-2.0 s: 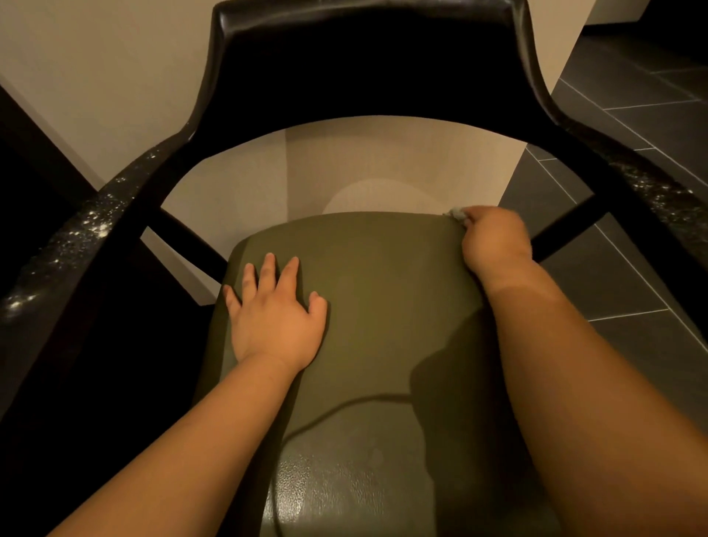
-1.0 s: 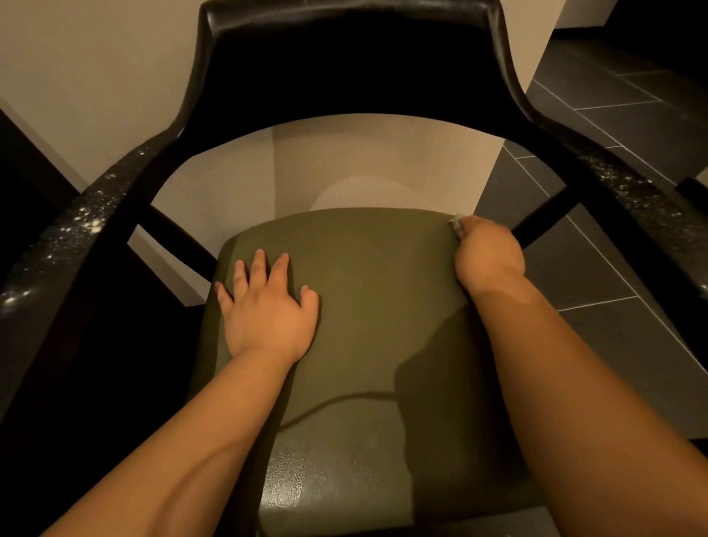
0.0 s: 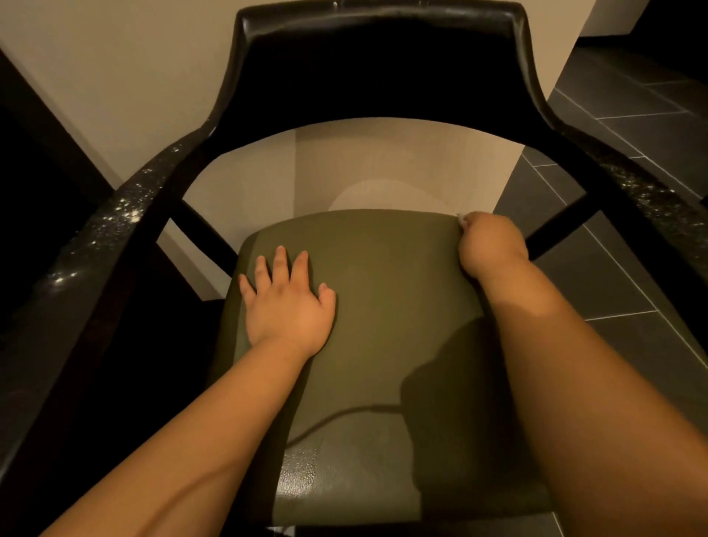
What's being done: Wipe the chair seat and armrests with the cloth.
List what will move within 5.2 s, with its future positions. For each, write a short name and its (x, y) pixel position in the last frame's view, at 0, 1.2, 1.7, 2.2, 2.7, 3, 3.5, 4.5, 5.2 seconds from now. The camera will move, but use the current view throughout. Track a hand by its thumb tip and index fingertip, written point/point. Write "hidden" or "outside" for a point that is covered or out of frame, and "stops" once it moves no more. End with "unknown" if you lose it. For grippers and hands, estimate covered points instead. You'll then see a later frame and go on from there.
small grey cloth: (462, 221) (342, 232) (278, 234) (246, 343) outside outside outside (78, 254) (56, 266)
left hand: (322, 282)/(300, 252) (291, 350)/(239, 308) (293, 357)/(243, 312) (250, 470)/(238, 420) outside outside outside (35, 339)/(38, 372) (24, 335)/(23, 374)
right hand: (475, 234)/(469, 231) (348, 240)/(349, 219) (277, 247)/(276, 225) (249, 363)/(251, 316) outside outside (18, 469)/outside (98, 259)/(86, 247) (71, 281)/(48, 261)

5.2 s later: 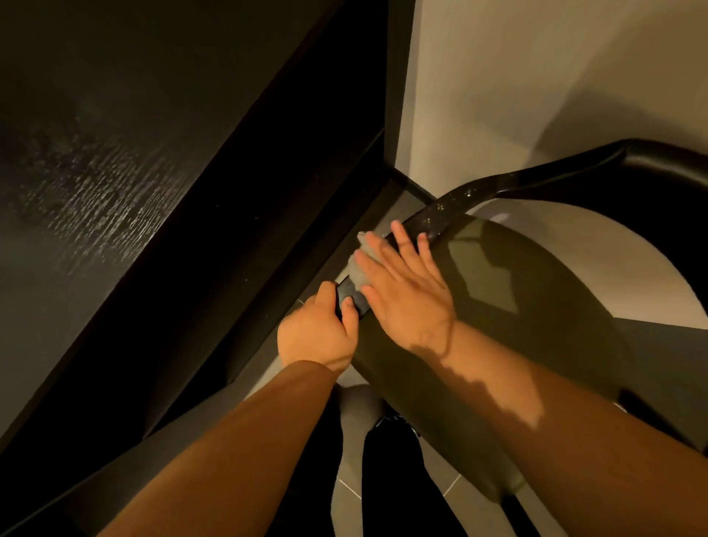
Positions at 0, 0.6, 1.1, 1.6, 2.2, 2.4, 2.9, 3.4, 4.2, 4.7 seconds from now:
small grey cloth: (366, 261) (394, 228) (423, 209) (450, 191) (480, 185) (450, 203) (458, 218) (467, 209) (442, 228) (540, 183)
left hand: (344, 297)/(335, 305) (343, 297)/(331, 306) (345, 298)/(332, 306) (345, 297)/(332, 308) (345, 299)/(330, 305) (344, 299)/(330, 307) (344, 299)/(330, 301) (344, 298)/(332, 308) (346, 299)/(336, 295) (452, 221)/(449, 191)
right hand: (370, 283)/(363, 249) (403, 251)/(393, 217) (427, 225)/(428, 190) (445, 210)/(461, 176) (454, 203)/(498, 185) (423, 227)/(459, 197) (428, 233)/(474, 214) (444, 213)/(479, 214) (451, 212)/(484, 205) (532, 180)/(591, 186)

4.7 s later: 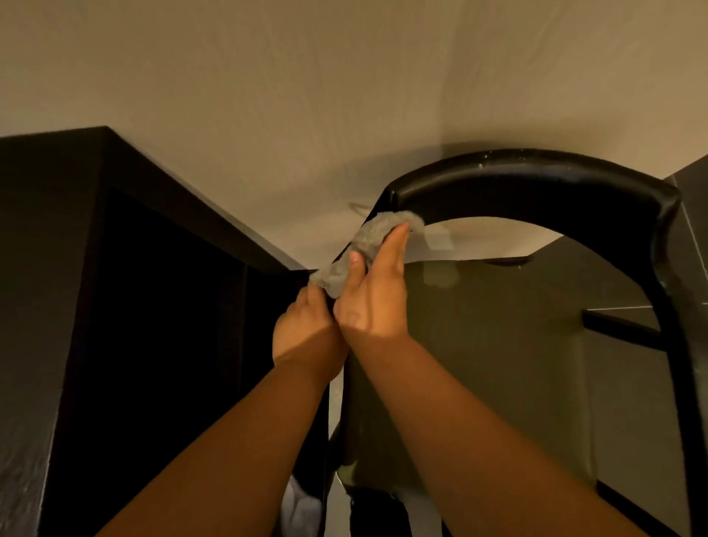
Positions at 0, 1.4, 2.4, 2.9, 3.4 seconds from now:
small grey cloth: (365, 247) (438, 205) (463, 190) (478, 181) (444, 175)
left hand: (338, 311)/(318, 287) (359, 296)/(333, 264) (353, 299)/(327, 265) (352, 299)/(330, 266) (352, 302)/(324, 261)
right hand: (356, 251)/(401, 222) (471, 195)/(482, 196) unknown

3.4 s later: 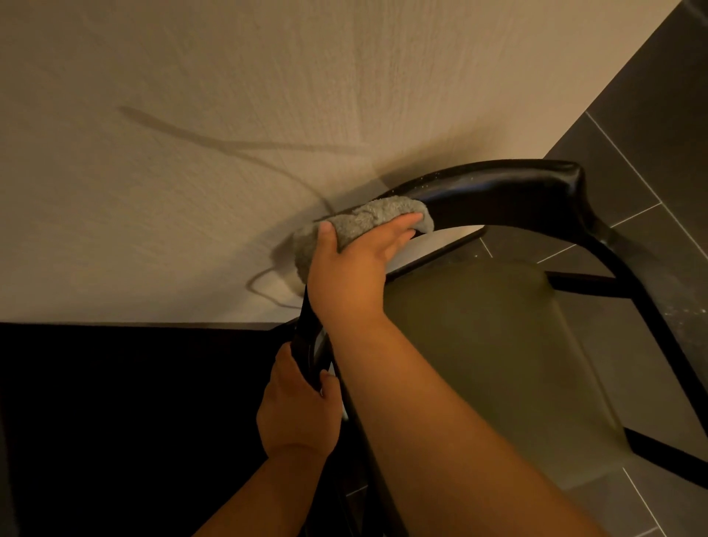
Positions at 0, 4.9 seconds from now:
small grey cloth: (360, 225) (557, 203)
left hand: (325, 370)/(283, 340) (458, 215)/(430, 178)
right hand: (326, 223)/(413, 221) (570, 166)/(603, 210)

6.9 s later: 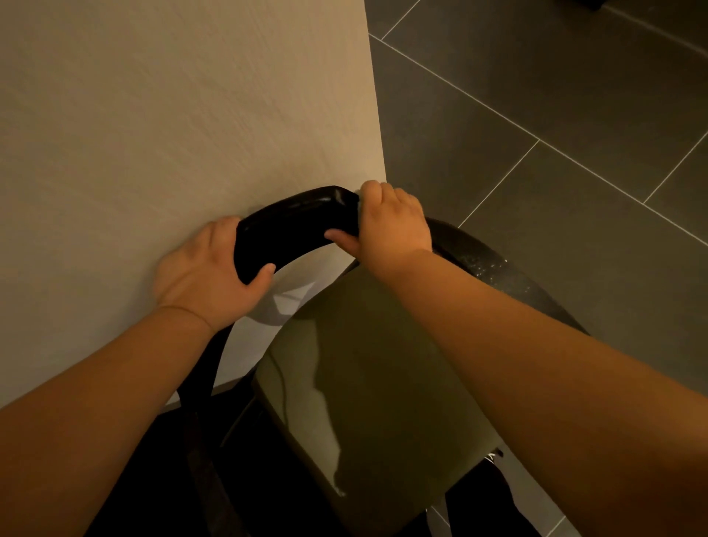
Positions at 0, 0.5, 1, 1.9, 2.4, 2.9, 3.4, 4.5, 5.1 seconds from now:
small grey cloth: (369, 214) (394, 230) (417, 245) (442, 259) (435, 248) (434, 247) (451, 261) (458, 251) (470, 262)
left hand: (266, 264)/(235, 222) (282, 225)/(262, 221) (366, 190)/(350, 203) (370, 191)/(347, 203) (365, 186)/(344, 205) (364, 185)/(342, 204) (367, 187)/(343, 203) (371, 192)/(341, 201) (427, 219)/(387, 212)
right hand: (331, 228)/(365, 205) (351, 249)/(378, 176) (392, 228)/(427, 211) (426, 215)/(444, 226) (412, 246)/(439, 225) (414, 242)/(438, 223) (429, 254)/(461, 234) (446, 265)/(478, 242) (460, 274)/(488, 253)

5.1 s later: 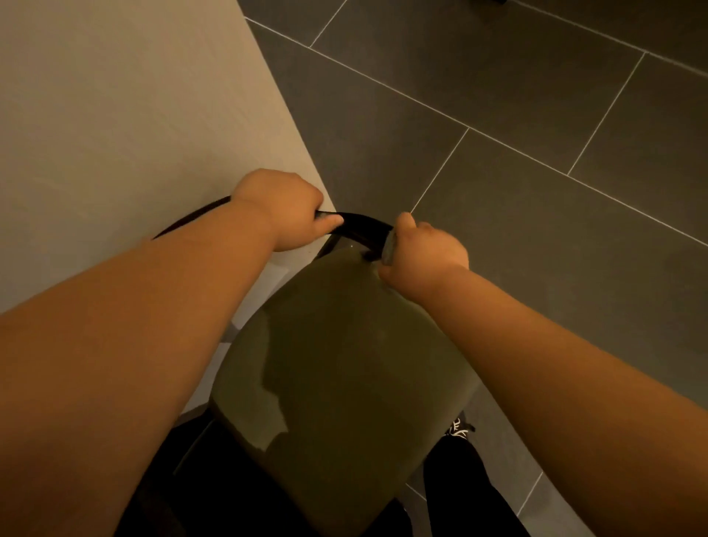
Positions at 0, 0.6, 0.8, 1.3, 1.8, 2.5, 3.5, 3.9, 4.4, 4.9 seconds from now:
small grey cloth: (389, 248) (420, 264) (451, 288) (474, 306) (499, 328) (437, 289) (507, 350) (515, 365) (509, 352) (477, 338)
left hand: (340, 213)/(304, 212) (409, 224)/(382, 235) (408, 223)/(382, 235) (408, 221)/(382, 236) (406, 218)/(378, 232) (405, 218)/(385, 221) (468, 269)/(448, 271) (469, 267)/(446, 271) (469, 270)/(447, 272) (470, 272)/(455, 268)
right hand: (382, 261)/(405, 238) (409, 282)/(439, 258) (432, 301)/(471, 281) (453, 319)/(495, 302) (474, 339)/(521, 324) (437, 261)/(459, 271) (506, 332)/(515, 313) (520, 341)/(529, 323) (530, 319)/(529, 322) (485, 309)/(500, 288)

